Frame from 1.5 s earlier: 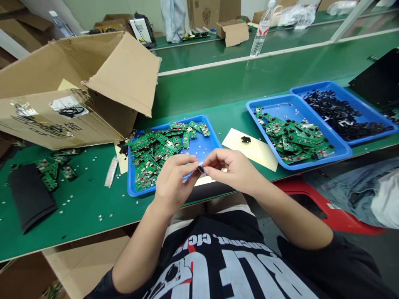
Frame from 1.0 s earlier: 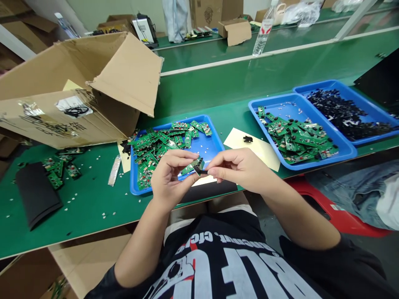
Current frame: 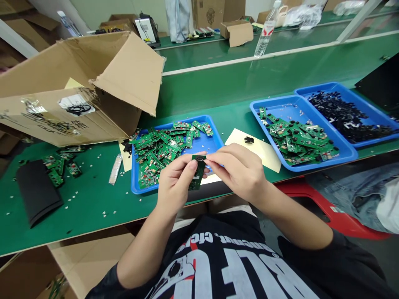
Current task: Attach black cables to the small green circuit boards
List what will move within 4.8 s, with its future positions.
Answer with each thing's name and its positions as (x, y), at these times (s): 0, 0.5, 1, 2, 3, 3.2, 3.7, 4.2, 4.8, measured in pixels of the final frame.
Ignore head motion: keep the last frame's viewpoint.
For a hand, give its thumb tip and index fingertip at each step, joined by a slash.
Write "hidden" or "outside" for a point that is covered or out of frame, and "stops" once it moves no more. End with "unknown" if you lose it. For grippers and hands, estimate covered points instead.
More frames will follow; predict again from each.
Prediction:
small green circuit board: (197, 172) (202, 176) (203, 164) (196, 166) (199, 164) (199, 165) (203, 170) (206, 176) (208, 177)
short thin black strip: (201, 158) (207, 170) (216, 165) (205, 166) (205, 166) (199, 166) (198, 161) hidden hidden
left hand: (197, 163)/(205, 159) (209, 171)/(210, 185) (209, 171)/(212, 155) (210, 174)/(205, 155) (208, 175)/(195, 159) (210, 178)/(195, 158) (203, 167)/(202, 150) (203, 167)/(205, 155) (204, 166)/(204, 159)
right hand: (211, 162)/(205, 166) (217, 165)/(207, 168) (218, 158)/(213, 158) (207, 169)/(211, 171) (207, 172)/(212, 174) (206, 169)/(214, 173) (208, 162)/(208, 169) (210, 161)/(209, 170) (231, 150)/(234, 142)

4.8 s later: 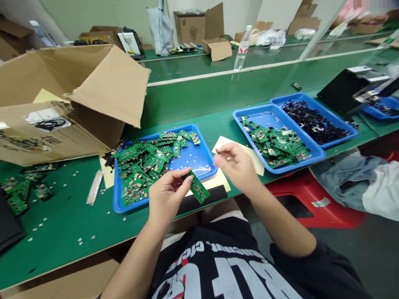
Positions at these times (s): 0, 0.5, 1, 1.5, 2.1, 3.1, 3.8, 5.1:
small green circuit board: (198, 188) (177, 178) stops
left hand: (192, 178)/(192, 171) (209, 173)/(205, 159) (213, 171)/(215, 164) (228, 153)/(230, 150) (233, 149)/(230, 154) (235, 138)/(230, 139) (229, 147)/(225, 140) (162, 216)/(155, 216)
right hand: (216, 160)/(219, 153) (263, 146)/(273, 135) (249, 141)/(248, 141) (236, 143)/(232, 146) (239, 156)/(234, 153) (242, 163)/(237, 163) (240, 164)/(237, 161) (180, 214)/(172, 213)

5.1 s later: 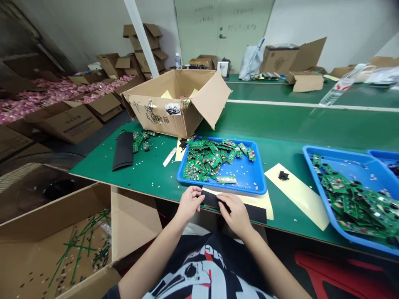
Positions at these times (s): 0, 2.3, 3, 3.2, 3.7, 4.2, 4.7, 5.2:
small green circuit board: (226, 179) (226, 179) (229, 170) (233, 174) (245, 183) stops
long thin black strip: hidden hidden (271, 197) (267, 179) (250, 169) stops
left hand: (207, 195)/(201, 194) (226, 187)/(230, 185) (233, 167)/(230, 170) (241, 165)/(238, 168) (250, 171)/(252, 173) (250, 170)/(250, 172) (251, 170)/(248, 172) (249, 170)/(246, 173)

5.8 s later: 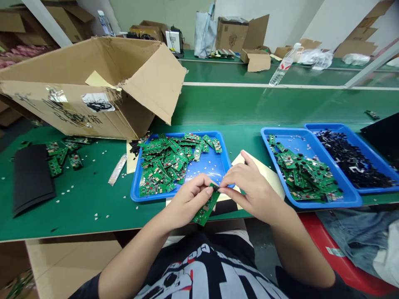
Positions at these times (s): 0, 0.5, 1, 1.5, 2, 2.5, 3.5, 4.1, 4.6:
small green circuit board: (206, 206) (207, 210) (217, 185) (201, 180) (205, 183) (207, 183) (211, 188) (215, 199) (216, 178)
long thin black strip: (217, 188) (240, 177) (242, 178) (212, 183) (214, 186) (215, 186) (215, 176) (221, 191) (235, 184)
left hand: (217, 187)/(213, 195) (218, 195)/(217, 199) (215, 192)/(222, 180) (204, 180)/(205, 178) (206, 184)/(205, 183) (207, 184)/(206, 184) (212, 181)/(222, 179) (224, 197)/(226, 212) (214, 184)/(222, 174)
right hand: (221, 188)/(222, 192) (252, 179)/(251, 154) (226, 173)/(221, 179) (217, 189)/(217, 188) (218, 187)/(224, 190) (218, 189)/(223, 191) (224, 180)/(219, 182) (225, 195)/(221, 191) (297, 154)/(283, 136)

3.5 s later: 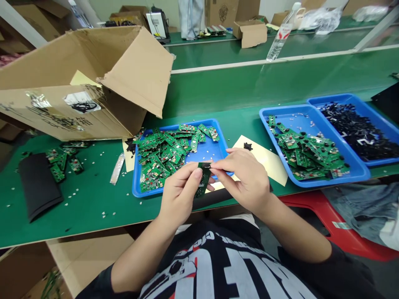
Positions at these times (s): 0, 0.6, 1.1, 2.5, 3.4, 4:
small green circuit board: (203, 179) (209, 189) (209, 168) (200, 170) (206, 170) (204, 180)
long thin black strip: (206, 166) (214, 181) (229, 171) (217, 180) (221, 172) hidden
left hand: (202, 172)/(214, 168) (217, 186)/(221, 200) (208, 174)/(214, 163) (201, 173)/(203, 169) (208, 177)/(209, 157) (202, 170)/(205, 160)
right hand: (215, 169)/(211, 172) (218, 184)/(214, 181) (289, 132)/(272, 114) (209, 176)/(210, 173) (212, 170)/(209, 174) (228, 153)/(226, 156)

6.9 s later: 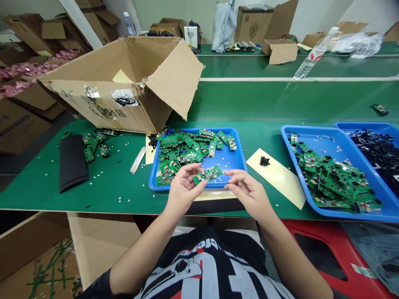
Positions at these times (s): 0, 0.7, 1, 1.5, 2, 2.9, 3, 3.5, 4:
small green circuit board: (208, 174) (217, 185) (213, 192) (218, 190) (222, 192) (226, 191) (227, 191) (224, 188) (222, 186)
long thin black strip: hidden (228, 180) (224, 183) (234, 179) (230, 179) (227, 177) (227, 177) (233, 180) (226, 171)
left hand: (206, 181)/(200, 167) (219, 202)/(225, 191) (220, 185)/(219, 179) (226, 183)/(222, 177) (225, 183)/(224, 178) (227, 182)/(225, 179) (227, 182)/(226, 179) (225, 179)/(222, 181) (225, 174)/(220, 178)
right hand: (229, 185)/(230, 185) (226, 178)/(231, 171) (222, 183)/(226, 176) (233, 182)/(226, 176) (231, 182)/(228, 183) (230, 184)/(224, 185) (229, 184)/(225, 184) (230, 179)/(230, 179) (234, 180)/(226, 169)

